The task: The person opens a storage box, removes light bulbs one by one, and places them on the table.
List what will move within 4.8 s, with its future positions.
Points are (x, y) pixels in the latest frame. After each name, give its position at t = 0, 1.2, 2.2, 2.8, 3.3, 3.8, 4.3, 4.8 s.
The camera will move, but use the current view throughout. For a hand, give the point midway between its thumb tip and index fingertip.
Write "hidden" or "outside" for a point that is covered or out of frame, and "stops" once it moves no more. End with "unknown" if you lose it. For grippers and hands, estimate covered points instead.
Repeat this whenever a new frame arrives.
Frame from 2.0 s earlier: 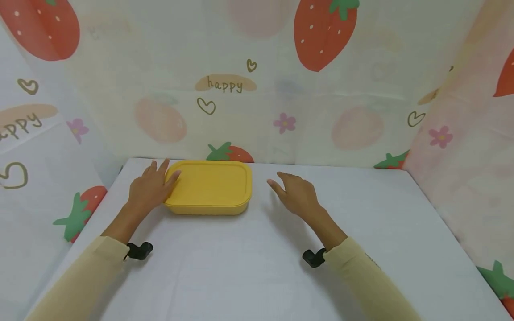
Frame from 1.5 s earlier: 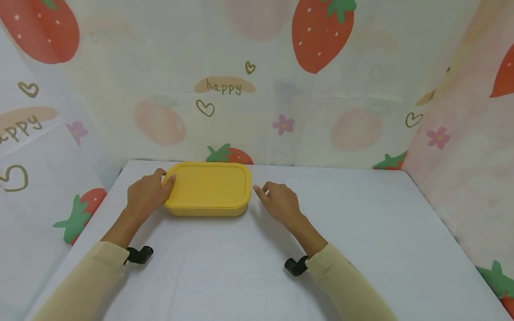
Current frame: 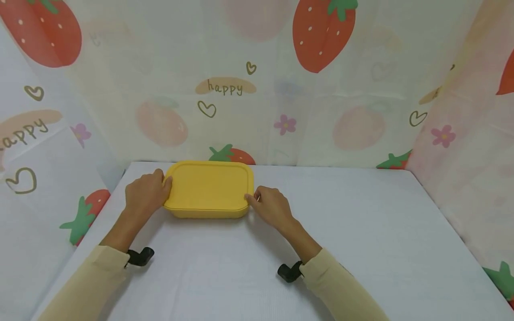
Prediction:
yellow plastic lid: (210, 185) (209, 203) (213, 221) (215, 228) (216, 237) (217, 245) (218, 250) (219, 251)
left hand: (168, 182) (167, 197) (170, 215) (171, 221) (172, 229) (171, 237) (171, 243) (174, 245)
right hand: (248, 198) (253, 214) (260, 231) (262, 240) (265, 248) (267, 254) (268, 260) (267, 259)

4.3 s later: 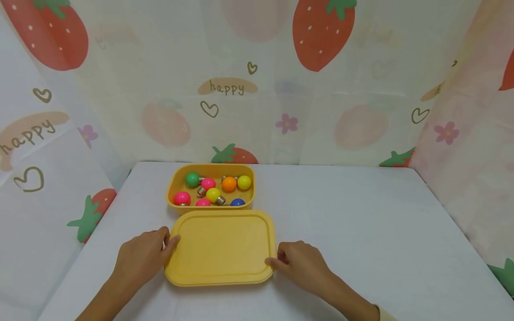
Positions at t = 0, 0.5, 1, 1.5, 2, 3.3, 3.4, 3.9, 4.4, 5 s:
left hand: (175, 240) (178, 243) (180, 243) (180, 247) (178, 243) (179, 176) (180, 175) (184, 176) (183, 177) (180, 177)
right hand: (270, 257) (269, 256) (269, 256) (268, 257) (269, 258) (253, 229) (251, 224) (239, 208) (229, 202) (219, 196)

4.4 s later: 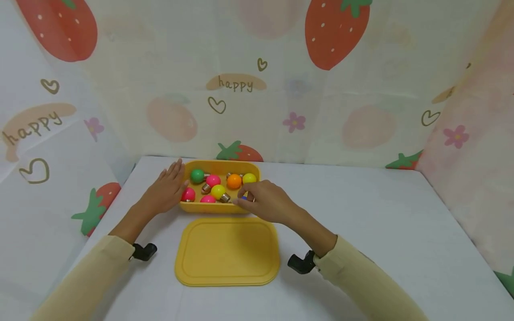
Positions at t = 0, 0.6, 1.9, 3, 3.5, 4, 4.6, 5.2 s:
pink light bulb: (189, 194) (189, 194) (189, 194) (189, 194) (189, 193) (190, 193) (195, 191) (215, 181)
right hand: (235, 200) (224, 194) (198, 192) (194, 191) (191, 193) (190, 193) (195, 187) (215, 178)

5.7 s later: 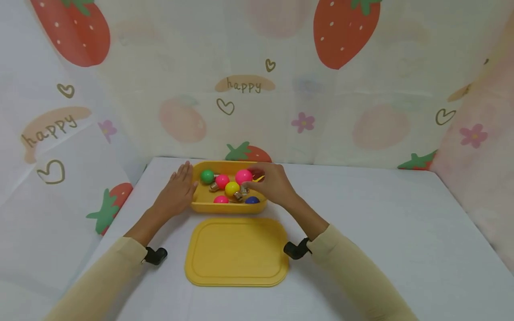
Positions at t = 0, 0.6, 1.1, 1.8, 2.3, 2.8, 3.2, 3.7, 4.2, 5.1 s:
pink light bulb: (244, 180) (266, 180) (281, 177) (293, 179) (295, 182) (297, 187) (298, 189) stops
right hand: (242, 176) (262, 176) (277, 174) (288, 176) (291, 179) (293, 183) (294, 186) stops

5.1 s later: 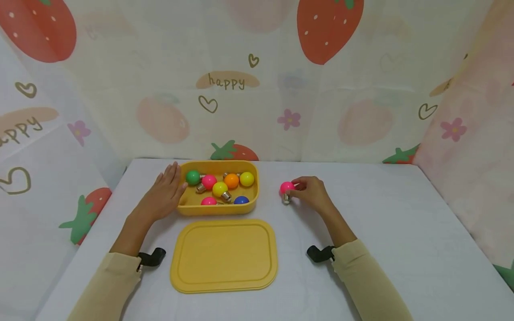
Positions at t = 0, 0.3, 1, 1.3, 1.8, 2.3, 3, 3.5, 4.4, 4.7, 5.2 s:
right hand: (285, 186) (285, 185) (290, 175) (283, 172) (253, 172) (221, 174) (203, 170) (195, 170) (191, 174) (189, 177) (190, 179)

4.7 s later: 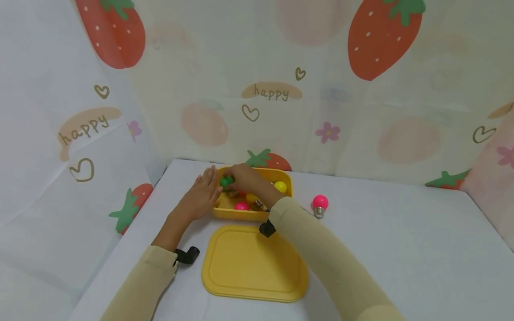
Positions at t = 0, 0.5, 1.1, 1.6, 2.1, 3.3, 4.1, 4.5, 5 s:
green light bulb: (227, 183) (227, 183) (228, 178) (241, 170) (258, 171) (306, 181) (327, 183) (333, 185) (339, 195)
right hand: (224, 181) (224, 182) (227, 176) (239, 169) (254, 170) (301, 176) (323, 178) (329, 181) (335, 190)

